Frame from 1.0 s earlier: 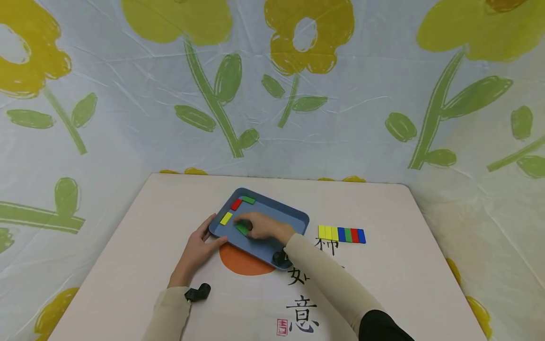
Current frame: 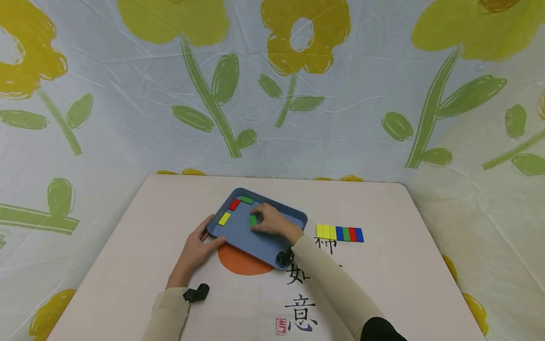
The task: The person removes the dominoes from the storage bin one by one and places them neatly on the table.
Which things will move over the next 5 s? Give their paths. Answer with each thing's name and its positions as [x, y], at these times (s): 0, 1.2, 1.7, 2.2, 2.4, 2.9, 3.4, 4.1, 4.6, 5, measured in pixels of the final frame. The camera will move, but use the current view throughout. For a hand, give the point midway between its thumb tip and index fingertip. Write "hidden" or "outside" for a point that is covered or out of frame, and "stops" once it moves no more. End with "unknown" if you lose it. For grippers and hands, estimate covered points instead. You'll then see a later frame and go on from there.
green domino: [253, 221] [287, 215] [323, 221] [354, 233] [362, 233] [367, 233] stops
right hand: [251, 223] [284, 216] [322, 223] [354, 233] [362, 235] [367, 236] stops

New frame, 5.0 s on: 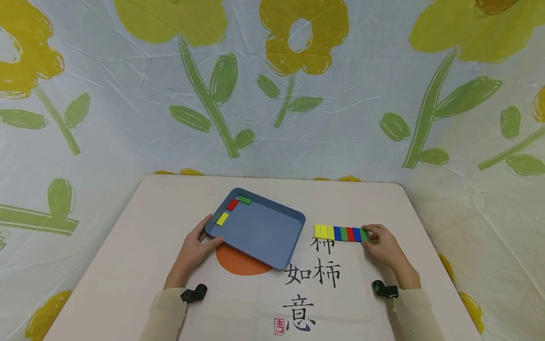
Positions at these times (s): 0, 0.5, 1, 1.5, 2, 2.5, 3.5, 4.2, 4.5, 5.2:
red domino: [232, 205] [232, 205] [232, 205] [232, 205] [232, 205] [232, 205] [231, 206] [238, 219] stops
right hand: [364, 237] [364, 237] [364, 237] [356, 220] [316, 206] [276, 203] [231, 214] [237, 223] stops

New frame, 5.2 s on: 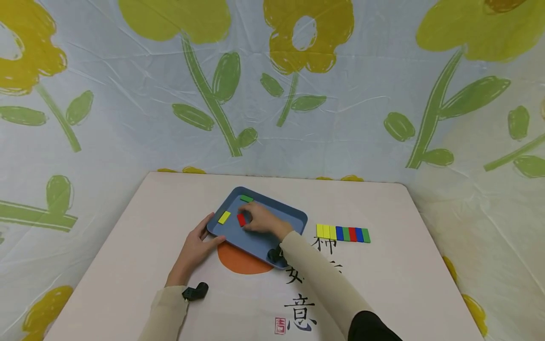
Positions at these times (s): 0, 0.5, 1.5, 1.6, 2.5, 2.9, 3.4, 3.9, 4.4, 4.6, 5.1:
red domino: [241, 220] [247, 219] [291, 220] [297, 220] [352, 230] [365, 231] [374, 234] stops
right hand: [240, 220] [244, 222] [289, 222] [295, 222] [352, 231] [366, 232] [374, 236] [373, 238] [373, 238] [373, 238] [366, 228]

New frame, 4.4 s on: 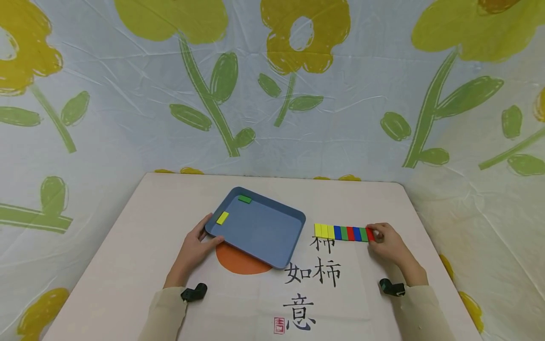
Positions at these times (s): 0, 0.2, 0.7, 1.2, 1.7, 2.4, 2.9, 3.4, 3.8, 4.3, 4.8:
green domino: [244, 199] [244, 199] [244, 199] [244, 199] [244, 199] [244, 199] [243, 199] [244, 201] [247, 215] stops
right hand: [371, 237] [371, 237] [363, 227] [322, 210] [278, 205] [251, 209] [246, 211] [246, 213] [245, 226] [245, 220] [244, 218]

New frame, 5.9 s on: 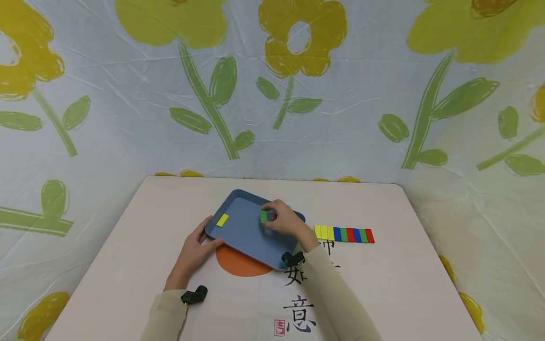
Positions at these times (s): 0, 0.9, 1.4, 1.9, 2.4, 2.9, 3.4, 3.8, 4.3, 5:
green domino: [264, 217] [331, 231] [354, 235] [374, 235] stops
right hand: [262, 217] [331, 232] [355, 236] [375, 238] [379, 239] [378, 239] [377, 239] [378, 238] [378, 238] [378, 230]

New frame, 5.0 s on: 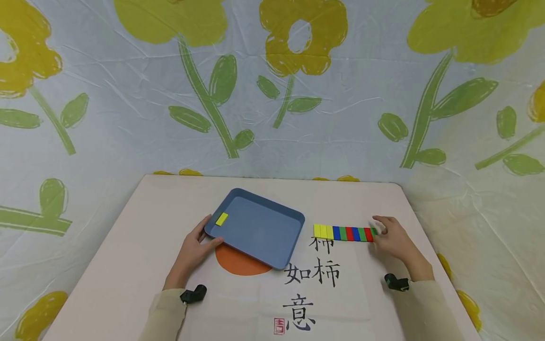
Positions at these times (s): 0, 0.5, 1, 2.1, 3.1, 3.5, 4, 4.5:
yellow domino: [221, 219] [221, 219] [221, 219] [221, 219] [225, 222] [238, 221] stops
right hand: [376, 229] [338, 206] [296, 201] [238, 213] [226, 223] [238, 221] [241, 219] [236, 224]

